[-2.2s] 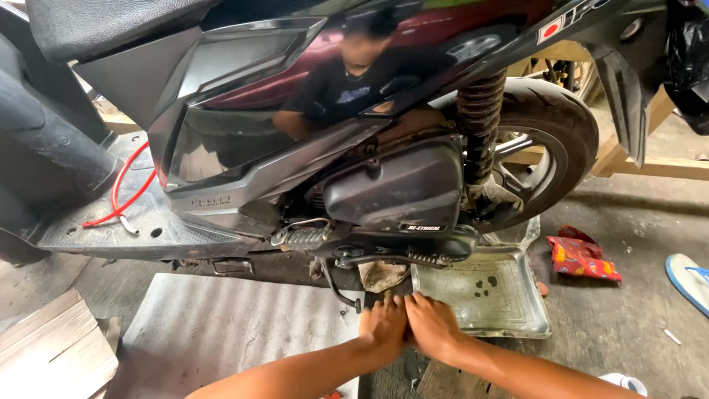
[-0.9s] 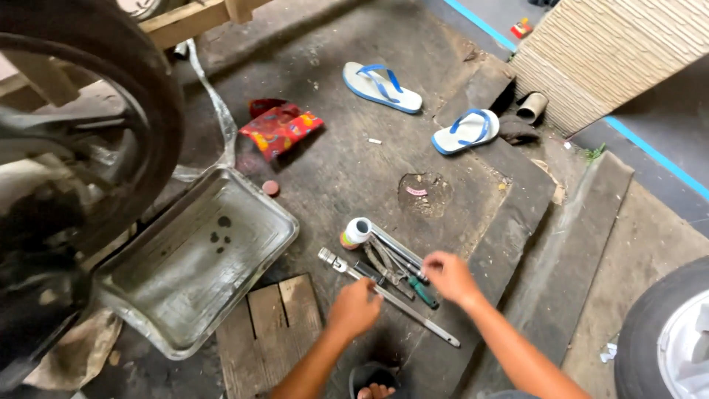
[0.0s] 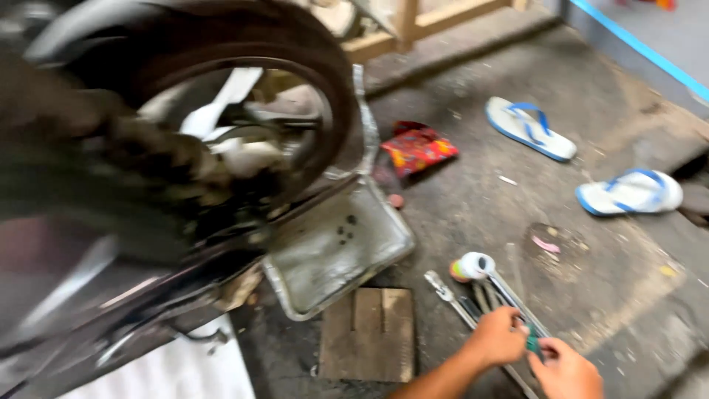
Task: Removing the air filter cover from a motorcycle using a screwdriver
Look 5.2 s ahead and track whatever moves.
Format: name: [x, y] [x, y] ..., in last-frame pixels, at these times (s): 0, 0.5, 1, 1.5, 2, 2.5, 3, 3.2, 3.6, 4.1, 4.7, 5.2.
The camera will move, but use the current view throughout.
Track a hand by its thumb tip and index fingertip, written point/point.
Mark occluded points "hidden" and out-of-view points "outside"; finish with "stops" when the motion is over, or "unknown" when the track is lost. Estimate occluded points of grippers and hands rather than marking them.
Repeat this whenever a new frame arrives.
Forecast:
green-handled screwdriver: [527, 335] [418, 321] [303, 337] [216, 348] [121, 355] [99, 377] outside outside outside outside [58, 389] [94, 387]
left hand: [520, 332]/[516, 316] [393, 344]/[386, 327] outside outside [31, 352]/[53, 355] [29, 351]/[48, 348] outside outside outside outside/[22, 347] outside/[4, 344] outside/[29, 339]
right hand: [531, 360]/[542, 347] [448, 350]/[452, 331] [356, 296]/[348, 306] [299, 318]/[280, 326] [196, 394]/[173, 356] outside/[154, 392] outside outside outside outside outside [119, 355]/outside

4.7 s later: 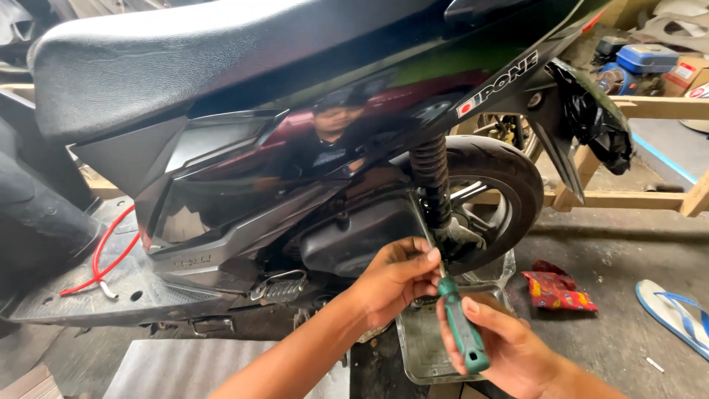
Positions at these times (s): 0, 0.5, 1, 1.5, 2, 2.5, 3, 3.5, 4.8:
green-handled screwdriver: [444, 282] [447, 290] [437, 290] [438, 291] [437, 297] [437, 299] [441, 300] [443, 298] [440, 290]
left hand: [433, 254]/[432, 255] [432, 254]/[438, 258] [429, 249]/[431, 259] [428, 245]/[431, 256] [428, 247]/[438, 248] [423, 251]/[439, 246] [427, 250]/[437, 239] [432, 249]/[434, 253] [422, 241]/[434, 240]
right hand: [470, 303]/[438, 313] [458, 282]/[419, 298] [449, 279]/[431, 283] [442, 273]/[433, 291] [440, 275]/[424, 285] [439, 272]/[423, 286] [440, 272]/[417, 286] [439, 267]/[433, 282] [425, 203]/[413, 192]

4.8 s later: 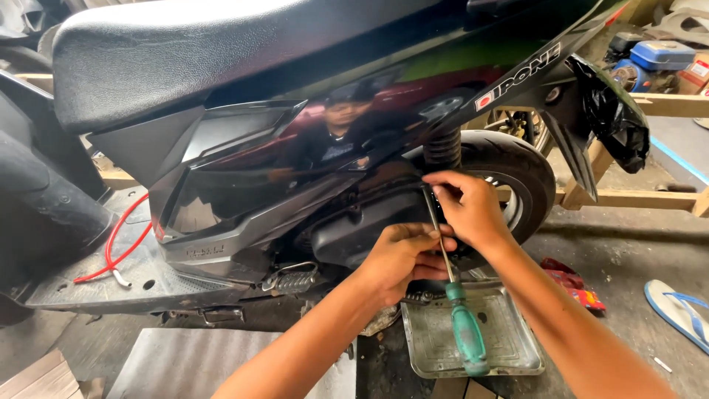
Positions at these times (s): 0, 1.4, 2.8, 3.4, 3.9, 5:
green-handled screwdriver: [452, 283] [439, 384] [432, 389] [391, 317] [375, 303] [376, 297]
small dark cover screw: [425, 185] [489, 275] hidden hidden [453, 326] [453, 326]
left hand: [436, 233]/[448, 232] [445, 340]/[445, 339] [435, 355]/[438, 361] [380, 265]/[389, 269] [369, 255]/[379, 260] [364, 249]/[377, 249]
right hand: [439, 194]/[427, 183] [491, 278]/[492, 272] [500, 333]/[499, 342] [407, 369]/[383, 352] [382, 345]/[365, 343] [385, 329]/[371, 336]

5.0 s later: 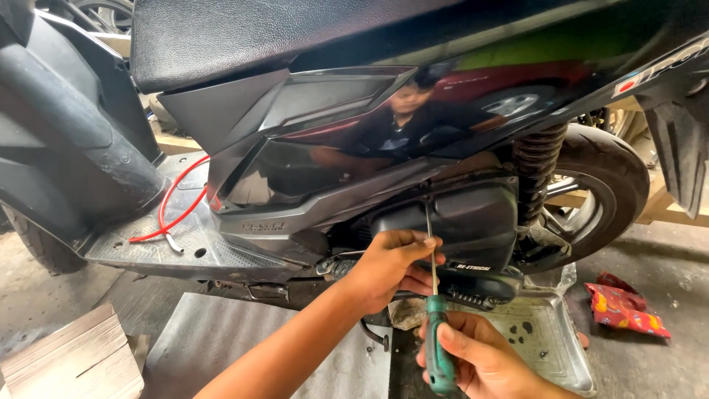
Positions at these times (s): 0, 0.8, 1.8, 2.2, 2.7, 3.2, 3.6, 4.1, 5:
green-handled screwdriver: [435, 296] [437, 296] [449, 309] [447, 305] [441, 302] [450, 303] [453, 304] [452, 306] [452, 312]
left hand: [430, 243]/[440, 245] [443, 255]/[442, 261] [450, 268]/[454, 263] [444, 264]/[452, 245] [435, 257]/[424, 237] [439, 250]/[427, 211] [439, 252]/[429, 211] [447, 255]/[428, 210] [443, 258]/[427, 211]
right hand: [443, 331]/[425, 336] [438, 322]/[433, 336] [456, 380]/[442, 367] [459, 363]/[438, 346] [455, 365]/[428, 347] [459, 362]/[440, 339] [457, 352]/[449, 349] [449, 359]/[444, 355] [447, 374]/[443, 357]

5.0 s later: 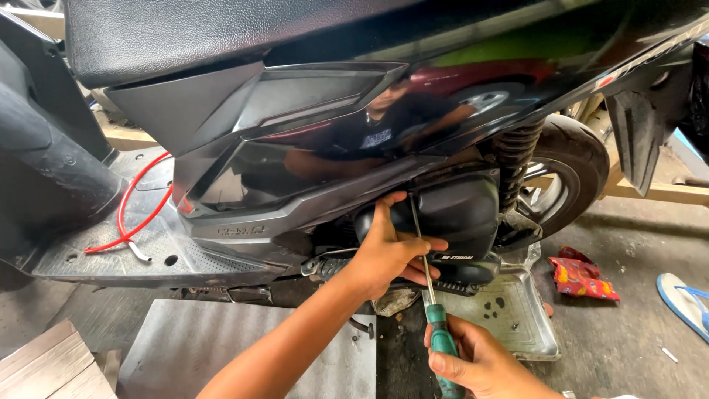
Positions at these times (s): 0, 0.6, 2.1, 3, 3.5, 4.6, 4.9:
green-handled screwdriver: [433, 301] [433, 303] [425, 311] [499, 369] [479, 379] [477, 386] [425, 366]
small dark cover screw: [412, 197] [413, 197] [418, 206] [516, 286] [497, 318] [509, 322] [509, 322]
left hand: [423, 249]/[404, 200] [423, 249]/[404, 200] [423, 248]/[410, 209] [513, 326]/[512, 291] [491, 340]/[486, 336] [488, 334]/[481, 328] [427, 301]/[424, 295]
right hand: [431, 363]/[425, 346] [430, 365]/[425, 346] [435, 348]/[419, 337] [517, 293]/[517, 283] [499, 321]/[498, 320] [486, 374]/outside outside/[412, 398]

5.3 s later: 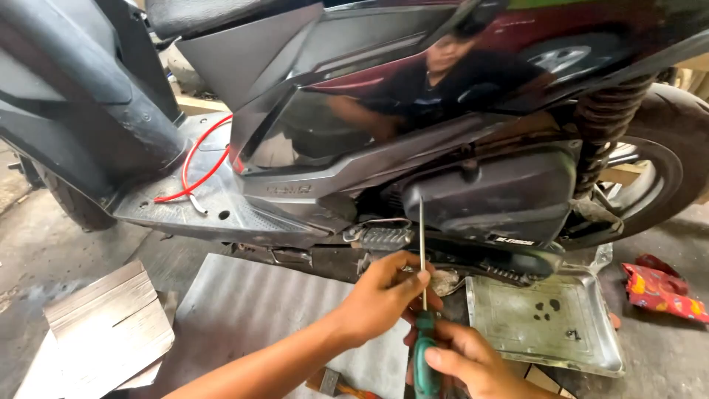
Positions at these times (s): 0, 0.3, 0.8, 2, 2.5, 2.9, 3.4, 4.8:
green-handled screwdriver: [424, 308] [404, 284] [400, 273] [397, 267] [394, 271] [394, 269] [398, 264] [394, 272]
left hand: [423, 276]/[433, 277] [402, 251]/[410, 255] [398, 242]/[403, 253] [403, 273]/[410, 272] [404, 284]/[405, 279] [394, 276]/[414, 257] [390, 273]/[411, 266] [391, 277]/[404, 260]
right hand: [433, 353]/[409, 343] [412, 318]/[388, 314] [410, 304]/[384, 304] [398, 288]/[396, 313] [390, 330]/[391, 328] [397, 326]/[379, 326] [406, 322]/[378, 315] [406, 327]/[383, 324]

